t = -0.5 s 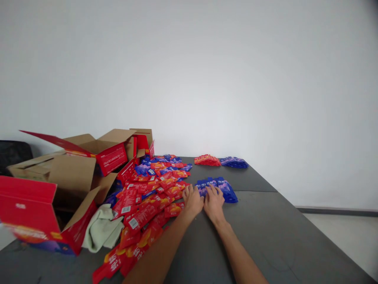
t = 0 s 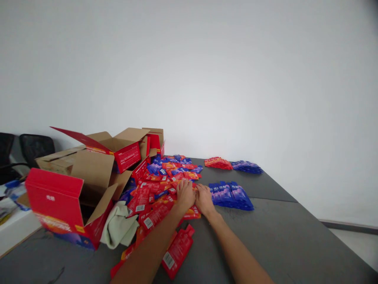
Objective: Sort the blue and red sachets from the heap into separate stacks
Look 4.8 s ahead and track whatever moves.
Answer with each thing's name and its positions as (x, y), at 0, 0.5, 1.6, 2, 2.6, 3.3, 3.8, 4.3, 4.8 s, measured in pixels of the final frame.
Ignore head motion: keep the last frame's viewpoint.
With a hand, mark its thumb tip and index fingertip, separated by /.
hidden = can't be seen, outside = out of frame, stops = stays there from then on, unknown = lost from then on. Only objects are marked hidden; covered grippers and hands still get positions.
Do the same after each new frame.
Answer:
blue sachet: hidden hidden hidden hidden (184, 178) (194, 191) (203, 200) (204, 208) (217, 191)
blue sachet: hidden hidden hidden hidden hidden (183, 193) (176, 196) stops
left hand: (194, 191)/(191, 182) (187, 190)/(187, 185) (184, 177)/(187, 176) (185, 177)/(186, 179) (179, 173)/(180, 176) (172, 193)/(176, 186) (191, 193)/(197, 191) (197, 191)/(193, 190) (220, 197)/(216, 193)
right hand: (198, 191)/(194, 187) (189, 191)/(187, 188) (191, 183)/(191, 181) (191, 182)/(191, 179) (187, 177)/(185, 174) (206, 192)/(202, 195) (214, 199)/(214, 192) (212, 210)/(214, 213) (228, 198)/(228, 193)

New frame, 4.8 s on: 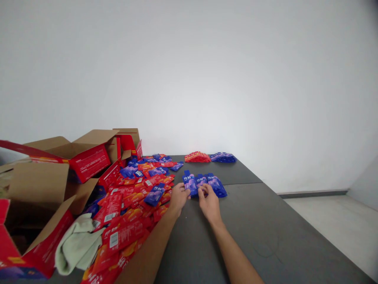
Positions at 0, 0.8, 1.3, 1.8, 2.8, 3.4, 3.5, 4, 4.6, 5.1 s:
blue sachet: (191, 185) (203, 182) hidden hidden hidden hidden hidden hidden hidden hidden
blue sachet: (155, 195) (155, 195) (155, 195) (155, 195) (173, 191) (184, 192) (182, 191) (183, 189) (205, 178) (208, 182)
left hand: (194, 189)/(190, 186) (203, 185)/(203, 184) (193, 191)/(193, 187) (171, 198)/(171, 191) (174, 196)/(168, 185) (182, 203)/(181, 201) (181, 203)/(179, 202) (183, 201)/(182, 198) (207, 185)/(206, 184) (208, 187)/(205, 184)
right hand: (201, 190)/(202, 185) (213, 194)/(213, 183) (206, 195)/(205, 183) (186, 204)/(182, 192) (180, 198)/(174, 203) (186, 196)/(189, 203) (183, 198)/(187, 204) (187, 195)/(191, 191) (215, 187)/(212, 182) (218, 188)/(214, 183)

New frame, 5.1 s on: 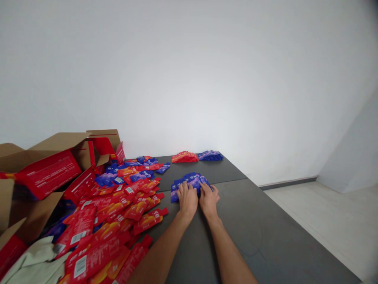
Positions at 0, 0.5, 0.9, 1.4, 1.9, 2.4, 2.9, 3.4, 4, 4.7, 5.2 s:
stack of blue sachets: (190, 185) (191, 186) (190, 186) (191, 184) (202, 176) (213, 168) (217, 164) stops
left hand: (194, 189)/(191, 186) (193, 203)/(187, 181) (192, 200)/(191, 184) (193, 198)/(193, 183) (205, 188)/(203, 175) (218, 176)/(215, 166) unknown
right hand: (203, 189)/(200, 184) (199, 199)/(200, 179) (198, 200)/(198, 181) (200, 196)/(200, 180) (210, 186)/(210, 173) (222, 176)/(221, 165) (225, 171)/(224, 161) (225, 171)/(225, 160) (227, 169)/(229, 157) (211, 187)/(212, 173) (184, 202)/(187, 186)

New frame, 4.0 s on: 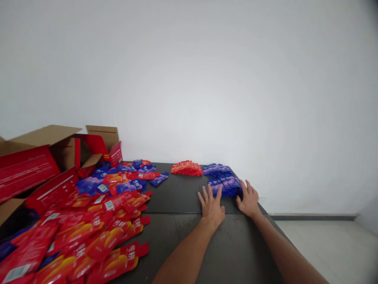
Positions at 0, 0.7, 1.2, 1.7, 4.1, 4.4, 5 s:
red sachet: hidden hidden hidden hidden (169, 231) (183, 223) (183, 222)
red sachet: (118, 261) (118, 261) (118, 261) (118, 261) (118, 261) (122, 256) (141, 249)
left hand: (224, 209)/(219, 186) (189, 235)/(185, 206) (147, 247)/(146, 222) (123, 249)/(129, 234) (148, 251)/(156, 233) (130, 269)/(142, 251) (133, 261)/(142, 240)
right hand: (239, 195)/(242, 180) (214, 223)/(218, 202) (172, 244)/(180, 218) (152, 260)/(157, 234) (173, 245)/(174, 231) (189, 240)/(190, 225) (174, 245)/(178, 227)

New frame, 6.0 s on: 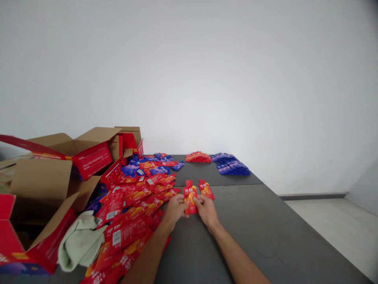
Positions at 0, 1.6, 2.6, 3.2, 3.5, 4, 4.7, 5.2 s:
red sachet: (190, 200) (197, 201) (202, 188) (210, 187) stops
red sachet: (169, 194) (169, 194) (169, 194) (169, 194) (169, 194) (170, 193) (183, 201) (186, 199)
left hand: (191, 203)/(189, 200) (195, 212)/(193, 208) (205, 198)/(205, 191) (213, 197)/(213, 191) (210, 199)/(210, 190) (177, 201)/(178, 194) (178, 204)/(182, 194) (184, 196)/(183, 196)
right hand: (194, 197)/(195, 203) (208, 190)/(203, 194) (209, 197)/(206, 191) (218, 198)/(215, 191) (214, 200)/(211, 190) (200, 206)/(195, 196) (193, 209)/(190, 201) (192, 197)/(190, 200)

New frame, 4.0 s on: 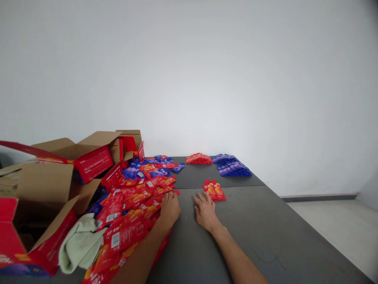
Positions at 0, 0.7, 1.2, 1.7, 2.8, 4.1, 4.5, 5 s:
red sachet: (169, 196) (182, 203) (184, 202) (190, 202) (196, 211) (204, 189) stops
left hand: (176, 204)/(177, 196) (176, 206)/(181, 196) (182, 198)/(181, 199) (191, 212)/(186, 210) (192, 220)/(190, 218) (205, 197)/(204, 192) (206, 196)/(208, 191) (187, 203)/(190, 194)
right hand: (198, 208)/(194, 198) (192, 212)/(189, 203) (190, 200)/(188, 202) (197, 195)/(195, 200) (200, 194)/(202, 202) (212, 200)/(210, 193) (213, 201)/(212, 192) (201, 205)/(198, 193)

